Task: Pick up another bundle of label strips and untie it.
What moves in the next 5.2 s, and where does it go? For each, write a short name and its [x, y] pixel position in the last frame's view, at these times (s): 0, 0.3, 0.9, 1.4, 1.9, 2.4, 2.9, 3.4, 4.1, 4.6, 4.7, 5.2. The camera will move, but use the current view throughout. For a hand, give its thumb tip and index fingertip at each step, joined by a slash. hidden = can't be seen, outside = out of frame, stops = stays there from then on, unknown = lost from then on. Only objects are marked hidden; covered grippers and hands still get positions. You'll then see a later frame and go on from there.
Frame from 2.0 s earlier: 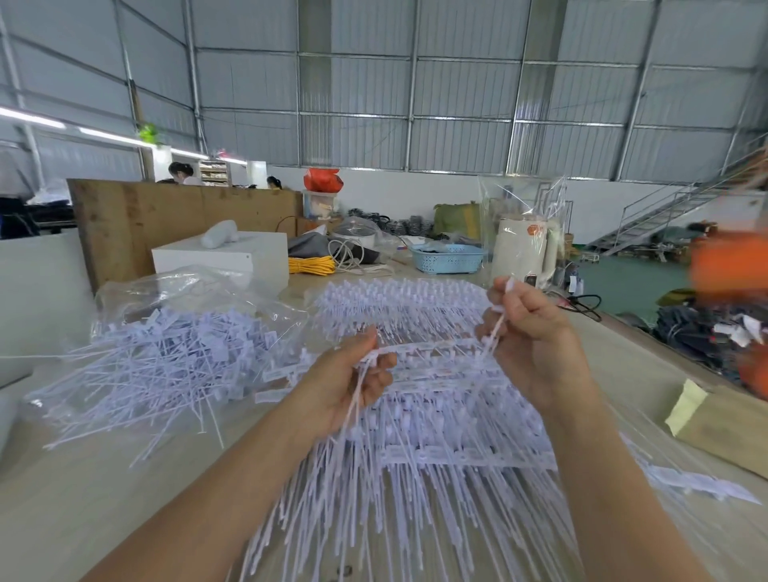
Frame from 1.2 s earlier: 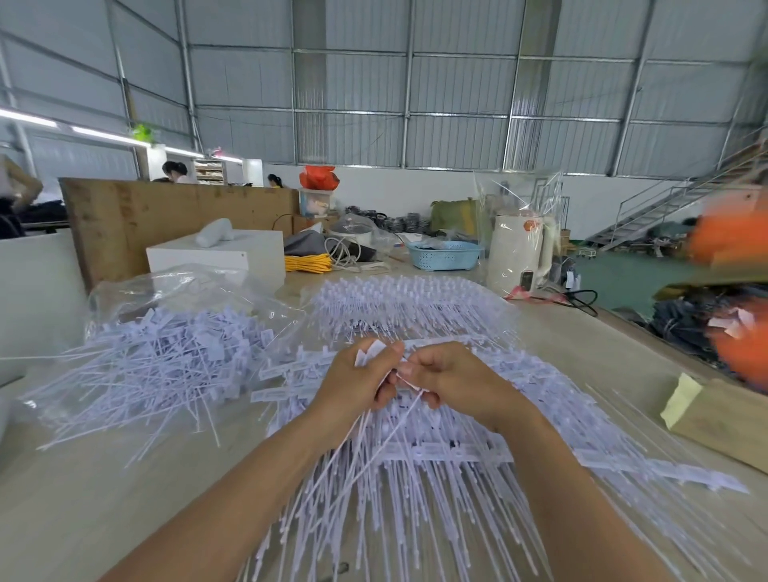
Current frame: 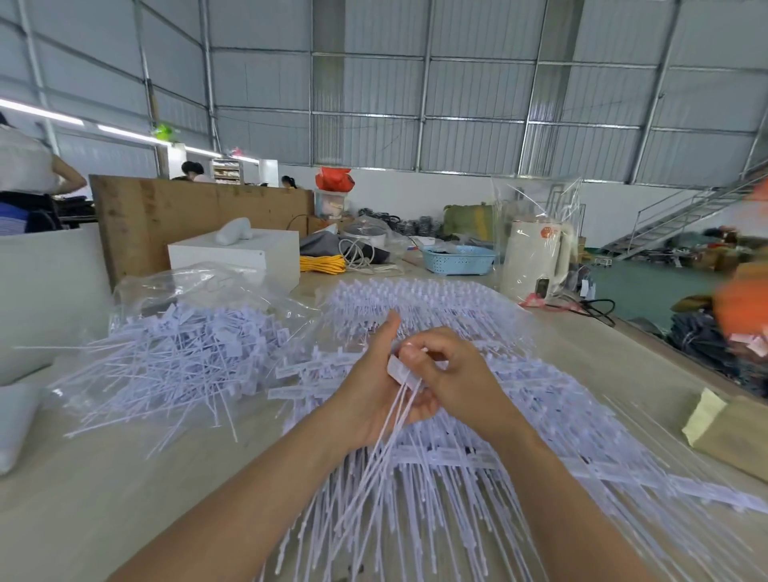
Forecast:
bunch of white plastic label ties: [403, 382] [399, 383] [455, 341] [304, 325] [169, 318] hidden hidden hidden hidden hidden hidden hidden
strip of white plastic label ties: [361, 384] [361, 384] [361, 384] [361, 384] [361, 384] [361, 384] [427, 379] [452, 360] [501, 286] [492, 387] [484, 391] [532, 428]
left hand: [401, 309]/[457, 353] [387, 309]/[435, 353] [438, 360]/[453, 375] [266, 336]/[259, 365] [153, 342]/[159, 335] [198, 331]/[207, 333] [367, 373]/[353, 379] [391, 352]/[369, 357] [346, 285]/[349, 297] [368, 363]/[372, 362] [367, 364]/[371, 359] [393, 342]/[387, 371]
right hand: [401, 346]/[392, 351] [379, 373]/[373, 355] [455, 314]/[459, 309] [371, 362]/[386, 311] [378, 368]/[385, 327] [383, 370]/[383, 339] [451, 372]/[448, 362] [474, 360]/[458, 340] [560, 298]/[535, 260] [532, 404]/[495, 367] [528, 379]/[493, 335] [403, 375]/[392, 378]

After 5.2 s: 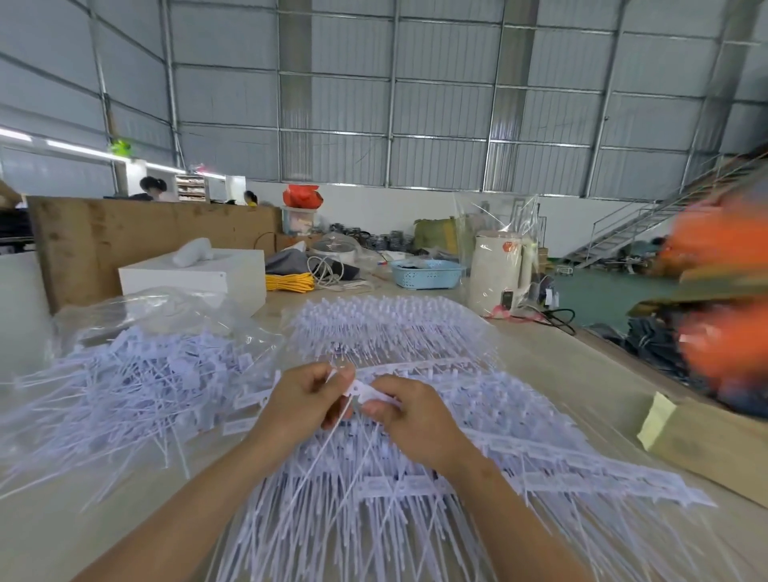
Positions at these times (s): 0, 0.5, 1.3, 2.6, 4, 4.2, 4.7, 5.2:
strip of white plastic label ties: [492, 446] [487, 448] [510, 455] [524, 396] [487, 423] [492, 416] [489, 403] [440, 391]
bunch of white plastic label ties: hidden hidden hidden [332, 392] [358, 409] [356, 408] [362, 415] [191, 308]
left hand: [354, 364]/[349, 394] [367, 373]/[357, 394] [360, 345]/[384, 383] [348, 363]/[341, 372] [381, 373]/[381, 396] [386, 378]/[378, 406] [392, 388]/[381, 410] [219, 274]/[230, 270]
right hand: [365, 397]/[354, 401] [357, 400]/[346, 403] [374, 396]/[349, 340] [378, 380]/[378, 384] [380, 392]/[393, 416] [384, 398]/[400, 417] [388, 408]/[394, 425] [396, 369]/[407, 395]

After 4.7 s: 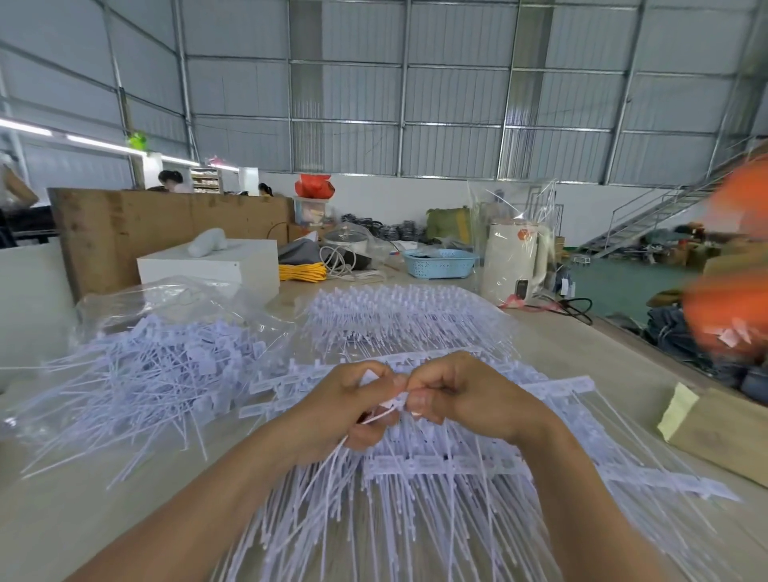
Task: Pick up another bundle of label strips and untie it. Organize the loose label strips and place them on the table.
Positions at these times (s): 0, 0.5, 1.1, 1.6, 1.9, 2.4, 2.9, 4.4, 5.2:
strip of white plastic label ties: [504, 391] [460, 380] [432, 373] [427, 384] [447, 396] [476, 396] [511, 378] [418, 372] [449, 372]
bunch of white plastic label ties: [374, 402] [205, 296] [185, 312] hidden hidden hidden hidden hidden hidden
bunch of white plastic label ties: hidden hidden hidden hidden hidden hidden hidden [332, 376] [347, 382]
left hand: [404, 376]/[393, 397] [232, 261]/[243, 258] [206, 326]/[206, 306] [241, 332]/[217, 321] [416, 356]/[402, 392] [401, 364]/[405, 387] [412, 382]/[400, 400] [341, 340]/[356, 355] [368, 350]/[366, 372]
right hand: [401, 396]/[407, 413] [409, 357]/[420, 383] [393, 367]/[406, 390] [384, 376]/[388, 400] [406, 390]/[378, 349] [409, 384]/[419, 400] [408, 394]/[402, 396] [339, 370]/[345, 362] [367, 380]/[365, 376]

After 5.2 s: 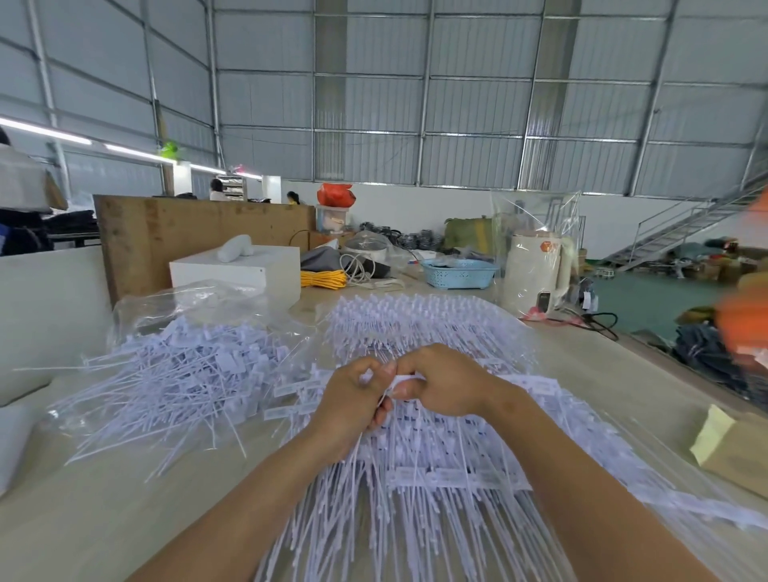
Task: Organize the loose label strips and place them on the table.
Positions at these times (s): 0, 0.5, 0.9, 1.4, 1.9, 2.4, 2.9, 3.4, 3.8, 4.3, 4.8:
strip of white plastic label ties: [474, 384] [492, 369] [528, 329] [444, 379] [462, 383] [454, 384] [473, 371] [452, 387] [446, 386] [452, 377] [449, 379]
bunch of white plastic label ties: [372, 390] [379, 382] [366, 364] [379, 370] [397, 369] [400, 374] [381, 340] [204, 332] hidden hidden hidden
left hand: [393, 359]/[391, 381] [384, 346]/[394, 365] [379, 355]/[392, 352] [408, 363]/[403, 362] [419, 360]/[412, 369] [411, 351]/[414, 359] [384, 317]/[378, 333] [206, 341]/[214, 343] [184, 331]/[163, 318] [411, 328]/[404, 347] [416, 355]/[417, 380]
right hand: [391, 389]/[388, 385] [440, 357]/[455, 370] [490, 293]/[464, 291] [412, 372]/[402, 367] [425, 368]/[439, 392] [419, 371]/[429, 391] [433, 363]/[444, 380] [418, 384]/[439, 399] [415, 381]/[437, 397] [419, 376]/[427, 381] [433, 380]/[437, 390]

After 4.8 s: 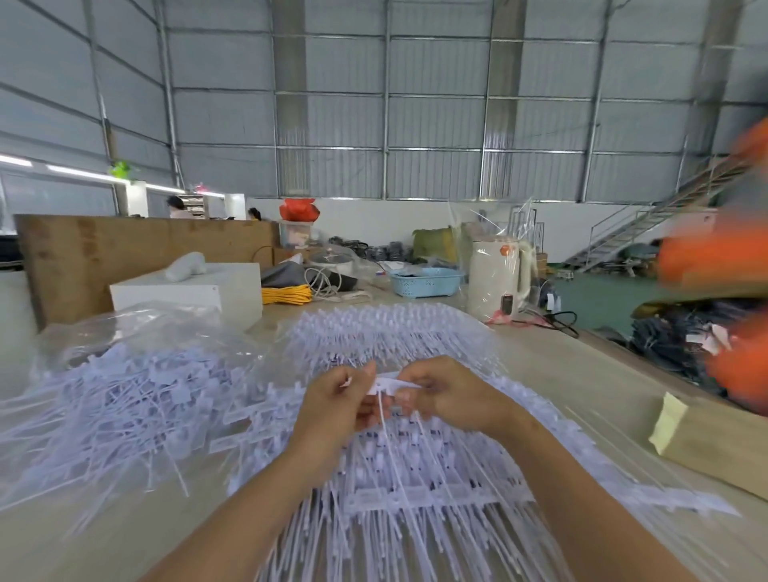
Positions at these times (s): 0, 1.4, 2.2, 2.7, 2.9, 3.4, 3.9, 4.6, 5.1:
strip of white plastic label ties: [408, 388] [386, 394] [399, 384] [406, 392] [413, 386] [395, 363] [388, 377] [394, 381] [424, 364]
bunch of white plastic label ties: hidden [348, 391] [352, 385] [356, 391] [351, 392] [364, 390] [345, 385] [353, 391] [349, 391]
left hand: [373, 364]/[376, 391] [374, 393]/[381, 396] [377, 366]/[380, 375] [385, 376]/[380, 401] [382, 374]/[377, 393] [356, 350]/[381, 373] [364, 360]/[367, 369] [379, 368]/[381, 385] [377, 357]/[369, 376]
right hand: [392, 390]/[396, 400] [373, 399]/[354, 390] [380, 387]/[391, 401] [386, 399]/[390, 409] [395, 396]/[401, 408] [394, 378]/[376, 359] [372, 379]/[381, 391] [377, 385]/[378, 396] [408, 369]/[416, 382]

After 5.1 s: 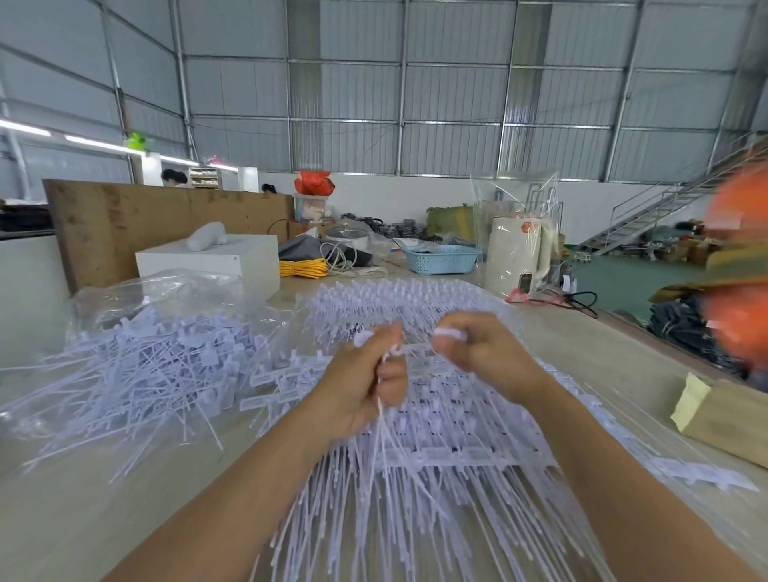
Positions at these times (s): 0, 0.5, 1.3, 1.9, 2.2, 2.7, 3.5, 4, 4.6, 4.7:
strip of white plastic label ties: [449, 335] [410, 338] [447, 311] hidden hidden hidden hidden hidden hidden hidden
bunch of white plastic label ties: [376, 358] [395, 365] [440, 330] [210, 324] hidden hidden hidden hidden hidden hidden
strip of white plastic label ties: hidden hidden hidden [358, 379] [358, 379] [358, 379] [408, 374] [417, 319] [464, 358] [464, 370]
left hand: [404, 326]/[395, 344] [392, 309]/[441, 337] [438, 373]/[450, 373] [194, 332]/[202, 351] [122, 345]/[122, 335] [137, 351]/[126, 328] [299, 403]/[319, 376] [306, 298]/[314, 284] [349, 357]/[348, 355] [353, 363]/[352, 363]
right hand: [433, 339]/[441, 352] [386, 335]/[387, 344] [431, 304]/[431, 301] [426, 311]/[422, 305] [417, 320]/[414, 310] [414, 326]/[413, 317] [445, 360]/[437, 356] [462, 359]/[450, 332] [559, 385]/[550, 350] [527, 389]/[522, 341]

